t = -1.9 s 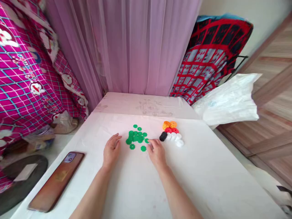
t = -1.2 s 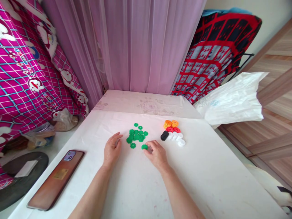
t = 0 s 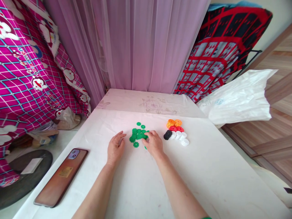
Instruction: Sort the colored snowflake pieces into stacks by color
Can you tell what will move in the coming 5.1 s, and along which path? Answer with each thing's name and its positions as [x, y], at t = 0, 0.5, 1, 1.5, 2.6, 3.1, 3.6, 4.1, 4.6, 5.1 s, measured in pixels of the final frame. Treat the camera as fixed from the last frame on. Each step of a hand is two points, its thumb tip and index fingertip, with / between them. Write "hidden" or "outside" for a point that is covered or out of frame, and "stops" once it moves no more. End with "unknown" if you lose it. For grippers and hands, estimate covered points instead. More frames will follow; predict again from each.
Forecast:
green snowflake piece: [145, 137] [149, 144] [148, 146] [147, 145] hidden hidden hidden hidden hidden hidden
green snowflake piece: [136, 145] [136, 145] [136, 145] [136, 145] [148, 146] stops
green snowflake piece: [149, 132] [149, 132] [149, 132] [149, 132] [149, 132] [149, 132] [149, 132] [149, 132] [148, 132] [152, 143]
right hand: [144, 138]/[144, 135] [150, 149]/[149, 143] [149, 149]/[147, 144] [148, 147]/[146, 143] [149, 148]/[149, 146] [152, 150]/[151, 147] [150, 153]/[146, 153] [152, 147]/[148, 145] [149, 135]/[149, 132] [152, 145]/[153, 143]

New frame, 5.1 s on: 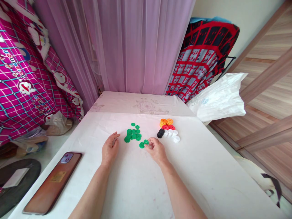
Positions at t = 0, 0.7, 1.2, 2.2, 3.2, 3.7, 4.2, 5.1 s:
right hand: [146, 144]/[147, 142] [143, 148]/[144, 141] [142, 148]/[143, 144] [142, 147]/[143, 145] [142, 148]/[142, 145] [143, 148]/[142, 147] [142, 147]/[142, 142] [134, 138]/[134, 135]

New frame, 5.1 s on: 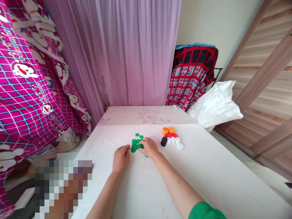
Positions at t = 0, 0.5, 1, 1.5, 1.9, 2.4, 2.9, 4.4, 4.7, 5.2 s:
green snowflake piece: hidden [142, 145] [149, 148] [148, 155] [147, 155] [147, 155] [147, 155] hidden hidden hidden
right hand: [140, 148]/[139, 145] [140, 148]/[140, 146] [150, 152]/[149, 148] [150, 158]/[148, 155] [149, 159]/[148, 155] [144, 149]/[145, 146] [146, 147]/[146, 146] [143, 148]/[144, 144] [141, 148]/[143, 146] [142, 146]/[143, 147]

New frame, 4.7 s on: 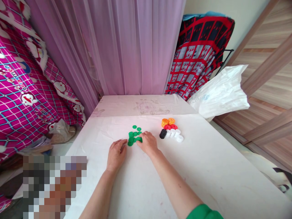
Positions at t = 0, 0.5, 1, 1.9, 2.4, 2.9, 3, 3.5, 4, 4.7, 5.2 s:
green snowflake piece: [139, 139] [140, 139] [146, 141] [145, 148] [145, 149] [145, 149] [145, 149] hidden hidden hidden hidden
green snowflake piece: hidden hidden [141, 140] [141, 140] [141, 140] [141, 140] [141, 140] [140, 140] [145, 147] [144, 148] [148, 137]
stack of green snowflake pieces: [144, 149] [144, 149] [144, 149] [144, 149] [144, 149] [144, 149] [144, 149] [144, 149] [144, 149] [144, 149] [148, 138]
right hand: [138, 141]/[140, 138] [139, 139]/[141, 140] [145, 143]/[146, 143] [147, 150]/[147, 149] [148, 155]/[149, 156] [147, 153]/[148, 156] [147, 148]/[148, 150] [140, 141]/[142, 138] [147, 150]/[147, 145] [146, 151]/[145, 142] [148, 139]/[150, 134]

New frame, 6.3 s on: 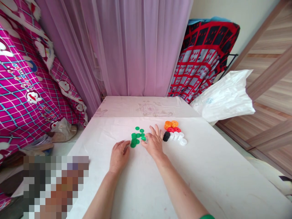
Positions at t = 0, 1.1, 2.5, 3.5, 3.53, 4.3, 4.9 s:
green snowflake piece: [144, 139] hidden [153, 138] hidden hidden [151, 139] hidden
green snowflake piece: [142, 131] [142, 131] [142, 131] [142, 130] [142, 130] [148, 128] [152, 138]
left hand: [127, 147]/[131, 142] [125, 147]/[129, 142] [118, 143]/[119, 139] stops
right hand: [144, 140]/[145, 138] [146, 144]/[144, 143] [154, 140]/[155, 135] [144, 132]/[145, 130] [143, 131]/[145, 130] [147, 130]/[148, 129] [152, 139]/[152, 137]

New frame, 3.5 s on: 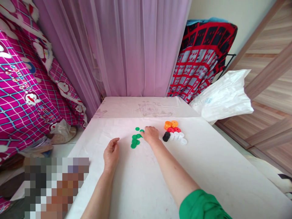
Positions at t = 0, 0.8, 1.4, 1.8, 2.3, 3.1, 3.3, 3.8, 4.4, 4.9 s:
green snowflake piece: [142, 131] [148, 128] [152, 138] [151, 139] hidden hidden hidden hidden hidden hidden
green snowflake piece: [143, 136] [143, 136] [143, 136] [143, 136] [142, 135] [152, 138] [152, 138] stops
green snowflake piece: [137, 128] [137, 128] [137, 128] [137, 128] [137, 128] [137, 128] [137, 128] [137, 128] [141, 127] [143, 127]
right hand: [143, 132]/[145, 131] [147, 130]/[148, 129] [152, 139]/[152, 138] [152, 139]/[152, 136] [143, 137]/[143, 135] [153, 139]/[153, 137] [152, 140]/[153, 139] [143, 129]/[138, 126] [138, 133]/[138, 130] [144, 129]/[144, 128]

